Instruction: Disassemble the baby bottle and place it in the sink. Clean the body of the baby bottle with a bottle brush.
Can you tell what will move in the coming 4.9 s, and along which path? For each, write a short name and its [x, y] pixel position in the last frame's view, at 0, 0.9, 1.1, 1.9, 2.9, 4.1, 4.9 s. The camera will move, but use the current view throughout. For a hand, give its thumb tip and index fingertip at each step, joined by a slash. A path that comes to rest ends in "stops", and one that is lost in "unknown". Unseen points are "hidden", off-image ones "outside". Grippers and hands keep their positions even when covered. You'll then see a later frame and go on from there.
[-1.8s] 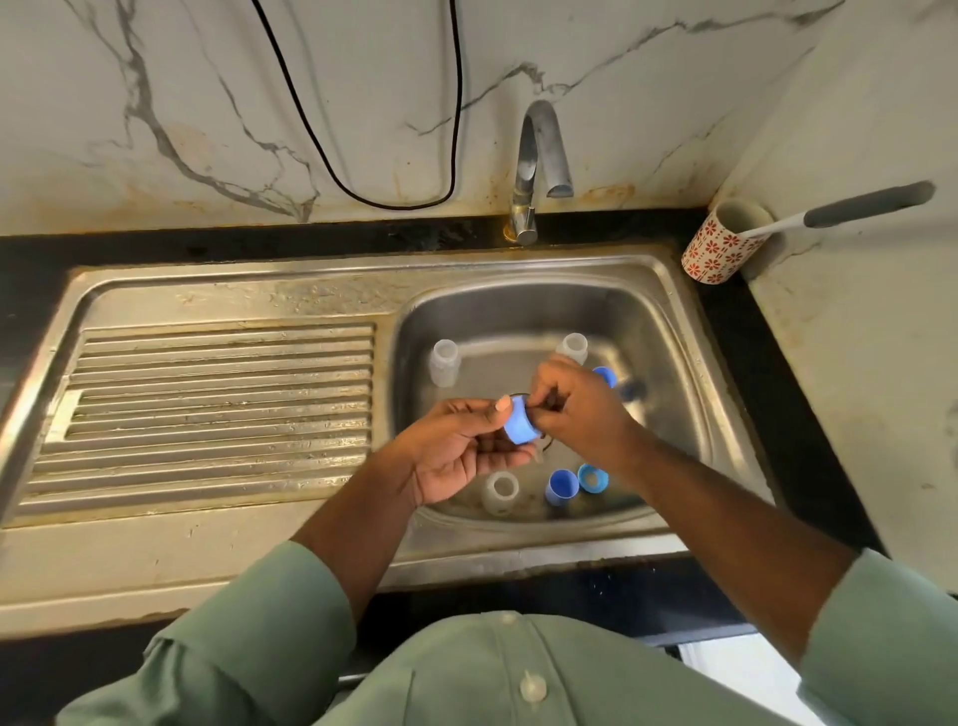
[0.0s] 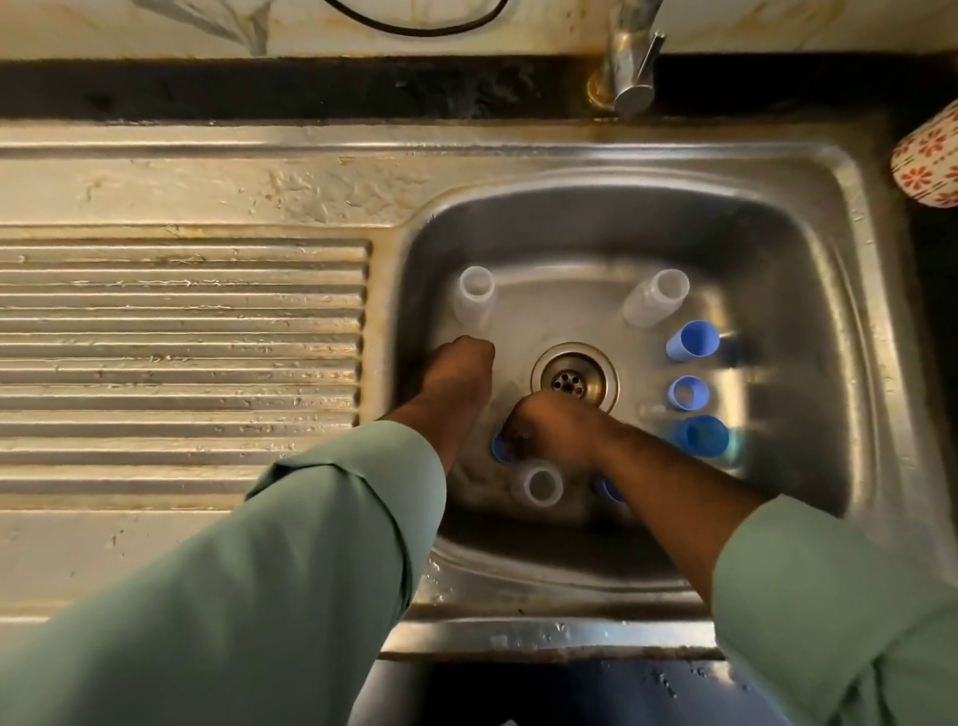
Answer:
white and grey bottle brush: outside outside outside outside [866, 299] [586, 356] [565, 331]
clear baby bottle body: [656, 298] [656, 298] [656, 298] [656, 298] [670, 272] [339, 241] [298, 193]
left hand: [474, 360]/[476, 350] [705, 308]/[721, 288] [892, 229]/[922, 186] [818, 235]/[816, 198] [679, 276]/[669, 276] [367, 287]/[289, 218] [213, 161]/[269, 143]
right hand: [516, 448]/[504, 445] [825, 344]/[806, 336] outside unknown

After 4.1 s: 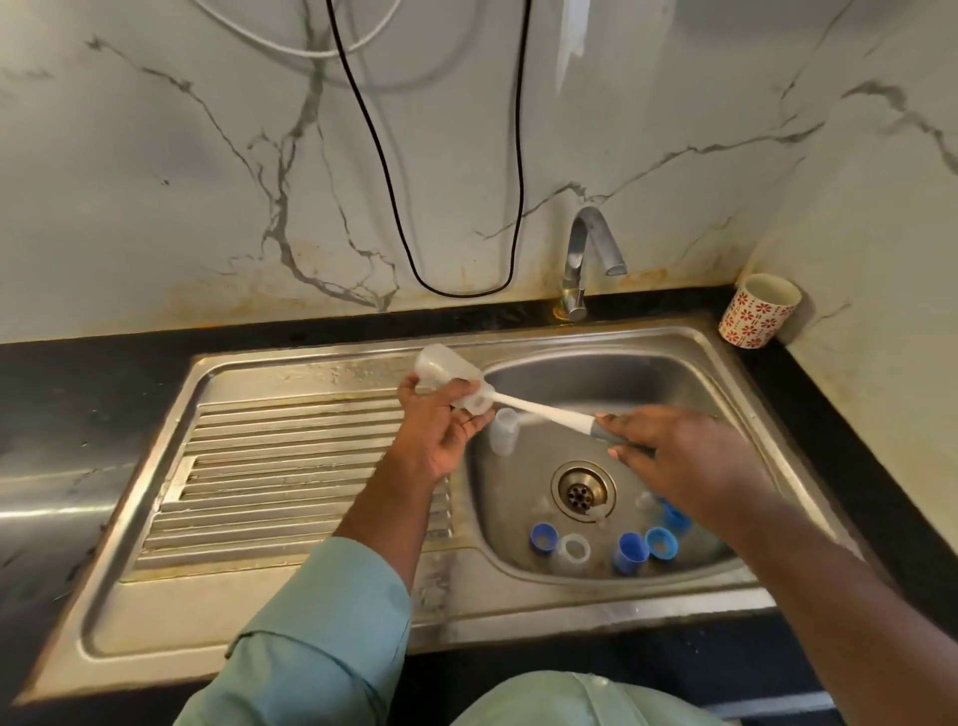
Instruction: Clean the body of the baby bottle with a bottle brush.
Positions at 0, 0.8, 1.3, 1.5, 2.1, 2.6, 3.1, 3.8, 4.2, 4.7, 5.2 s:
white and grey bottle brush: [581, 424] [569, 417] [571, 420] [572, 422] [561, 421] [587, 394] [594, 403] [610, 370] [619, 387] [632, 376] [640, 362]
clear baby bottle body: [452, 377] [429, 358] [435, 361] [441, 361] [431, 351] [441, 335] [465, 344] [472, 334] [485, 320] [478, 333] [496, 330]
left hand: [478, 385]/[433, 367] [418, 342]/[423, 339] [417, 346]/[415, 341] [425, 350]/[422, 343] [418, 334]/[413, 334] [429, 320]/[421, 320] [442, 325]/[439, 331] [451, 320]/[444, 319] [465, 305]/[463, 304] [464, 316]/[453, 316] [479, 317]/[468, 316]
right hand: [611, 445]/[593, 414] [579, 434]/[567, 407] [584, 429]/[571, 414] [587, 428]/[572, 417] [568, 421]/[578, 441] [598, 392]/[596, 395] [616, 403]/[617, 413] [645, 369]/[647, 378] [652, 385]/[647, 386] [658, 376]/[649, 361] [689, 370]/[674, 343]

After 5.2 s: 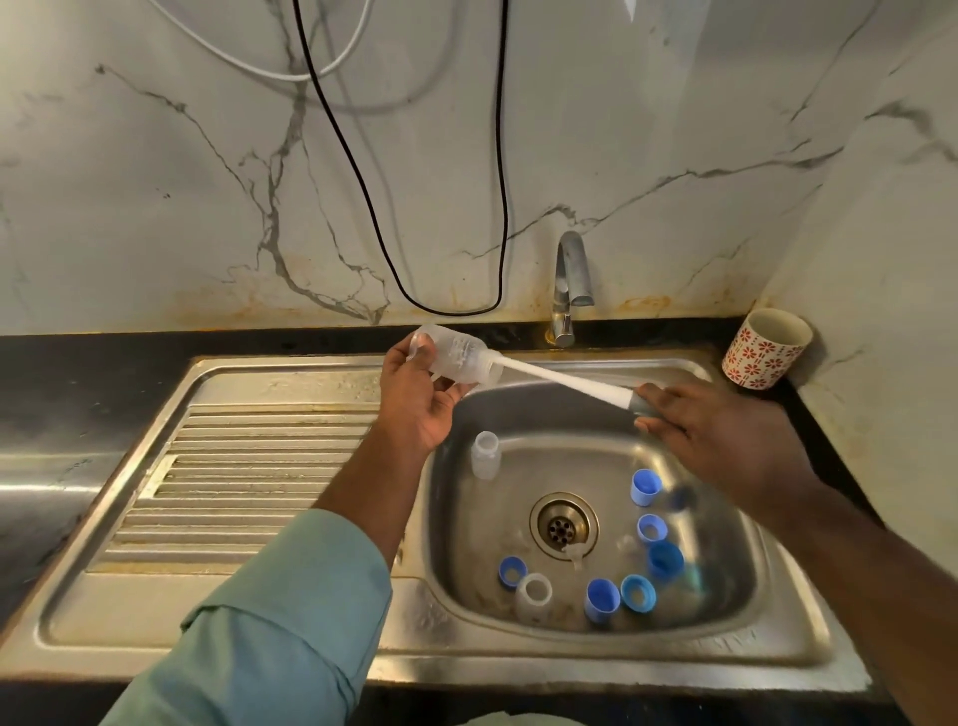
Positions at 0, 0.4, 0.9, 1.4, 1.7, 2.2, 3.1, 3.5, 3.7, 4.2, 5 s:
white and grey bottle brush: [618, 397] [583, 441] [560, 454] [581, 446] [594, 424] [614, 414] [586, 447] [574, 464] [572, 470] [606, 449] [615, 455]
clear baby bottle body: [457, 355] [445, 360] [414, 371] [428, 359] [433, 360] [453, 369] [457, 389] [454, 393] [444, 373] [452, 360] [464, 353]
left hand: [437, 341]/[431, 338] [418, 342]/[418, 336] [392, 352]/[387, 342] [405, 344]/[400, 336] [411, 343]/[404, 336] [435, 353]/[428, 347] [437, 385]/[432, 381] [467, 351]/[439, 377] [460, 345]/[452, 352] [457, 330]/[445, 335] [472, 320]/[466, 320]
right hand: [643, 415]/[634, 383] [596, 457]/[608, 480] [575, 461]/[600, 501] [603, 446]/[620, 484] [607, 432]/[609, 441] [628, 428]/[623, 403] [603, 462]/[593, 435] [590, 486]/[579, 452] [594, 491]/[578, 477] [612, 469]/[638, 484] [627, 457]/[642, 490]

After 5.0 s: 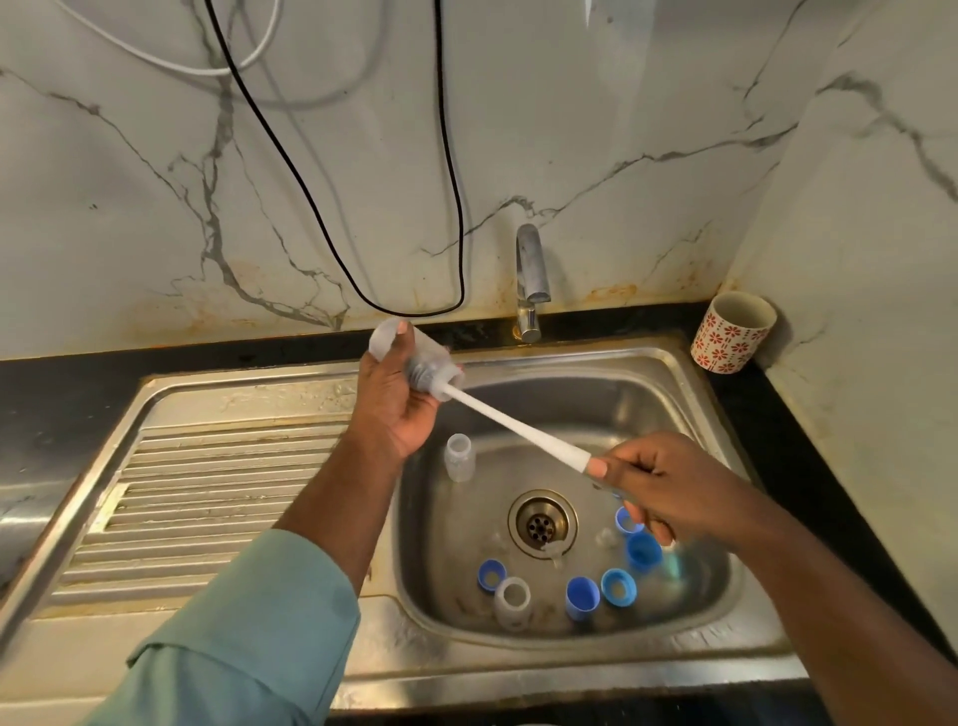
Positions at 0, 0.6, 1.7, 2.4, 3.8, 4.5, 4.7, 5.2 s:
white and grey bottle brush: [576, 458] [570, 461] [547, 474] [567, 466] [553, 472] [559, 478] [539, 472] [562, 457]
clear baby bottle body: [418, 359] [406, 380] [412, 357] [426, 361] [427, 395] [439, 383] [431, 369] [439, 364]
left hand: [420, 326]/[420, 323] [404, 343]/[401, 351] [394, 327]/[415, 319] [379, 326]/[425, 339] [386, 367]/[390, 358] [416, 354]/[412, 355] [408, 345]/[393, 351] [413, 338]/[409, 342]
right hand: [588, 460]/[606, 492] [582, 470]/[592, 496] [566, 478]/[551, 524] [576, 475]/[595, 514] [562, 482]/[566, 504] [563, 505]/[560, 502] [544, 489]/[536, 491] [577, 472]/[556, 480]

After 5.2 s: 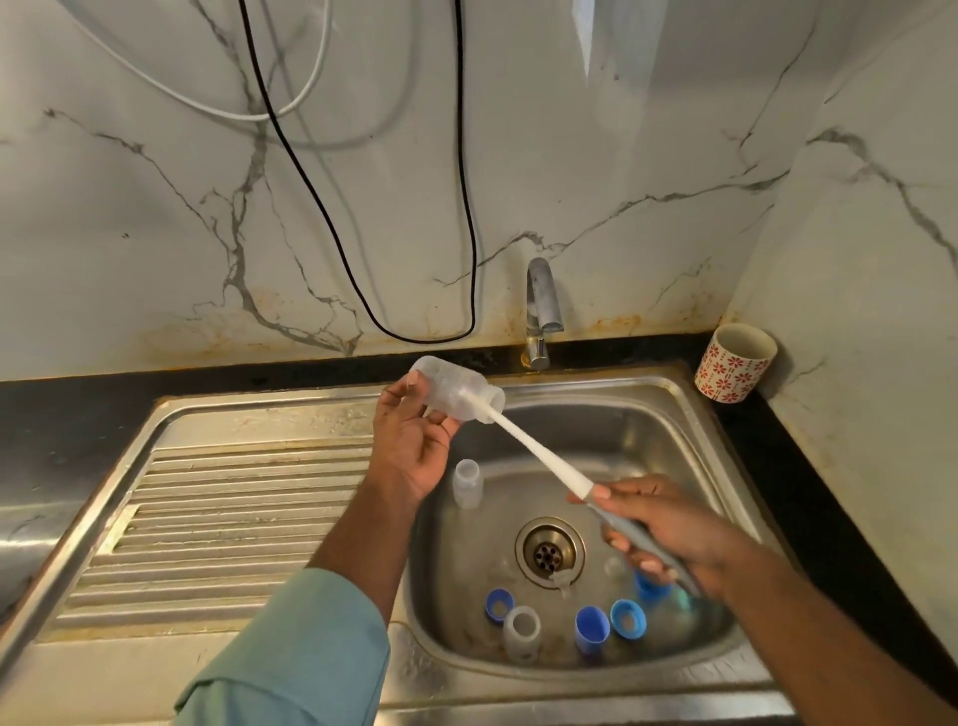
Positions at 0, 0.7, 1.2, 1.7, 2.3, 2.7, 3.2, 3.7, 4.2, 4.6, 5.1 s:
white and grey bottle brush: [578, 482] [526, 503] [600, 406] [593, 463] [598, 465] [600, 467] [543, 515] [566, 432] [585, 457] [542, 474] [593, 378]
clear baby bottle body: [457, 389] [439, 391] [435, 399] [434, 386] [427, 405] [430, 413] [409, 389] [404, 391] [424, 399] [395, 412] [407, 379]
left hand: [434, 364]/[427, 368] [417, 370]/[404, 371] [411, 377]/[400, 381] [406, 363]/[401, 367] [403, 380]/[398, 378] [411, 383]/[406, 381] [384, 370]/[379, 377] [411, 371]/[364, 363] [411, 376]/[405, 382] [397, 388]/[359, 383] [385, 362]/[388, 361]
right hand: [593, 498]/[572, 506] [535, 518]/[519, 513] [640, 424]/[638, 404] [617, 468]/[620, 499] [618, 480]/[614, 462] [620, 475]/[631, 483] [556, 534]/[552, 568] [593, 445]/[590, 418] [595, 447]/[597, 475] [562, 500]/[569, 496] [610, 387]/[606, 379]

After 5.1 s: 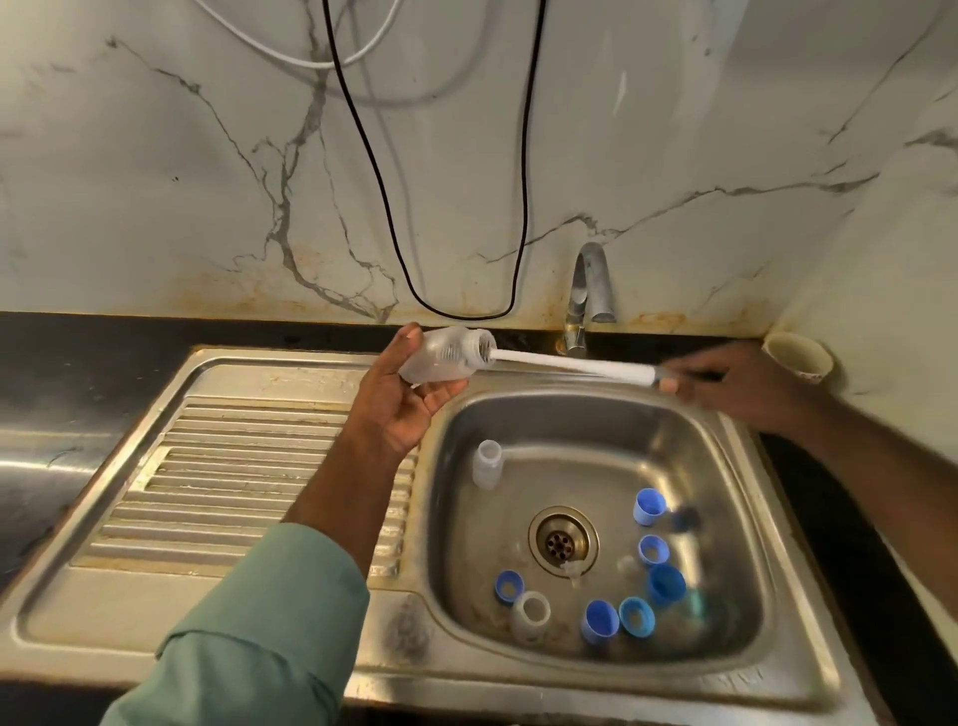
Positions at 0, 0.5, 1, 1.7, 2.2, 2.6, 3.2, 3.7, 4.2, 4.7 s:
white and grey bottle brush: [641, 374] [601, 406] [593, 481] [574, 396] [595, 426] [622, 438] [640, 424] [648, 430] [636, 449] [629, 451]
clear baby bottle body: [448, 355] [442, 394] [452, 386] [455, 317] [476, 350] [476, 370] [480, 377] [464, 380] [464, 379] [471, 374]
left hand: [428, 335]/[429, 334] [443, 369]/[430, 356] [445, 350]/[424, 358] [437, 289]/[432, 291] [459, 337]/[453, 337] [458, 355]/[449, 350] [460, 362]/[455, 358] [440, 366]/[437, 368] [443, 367]/[440, 367] [456, 344]/[455, 358]
right hand: [659, 386]/[654, 377] [609, 391]/[634, 406] [604, 491]/[603, 507] [583, 401]/[586, 419] [606, 429]/[615, 461] [628, 439]/[639, 463] [655, 432]/[656, 420] [664, 451]/[669, 435] [652, 463]/[649, 469] [628, 468]/[634, 459]

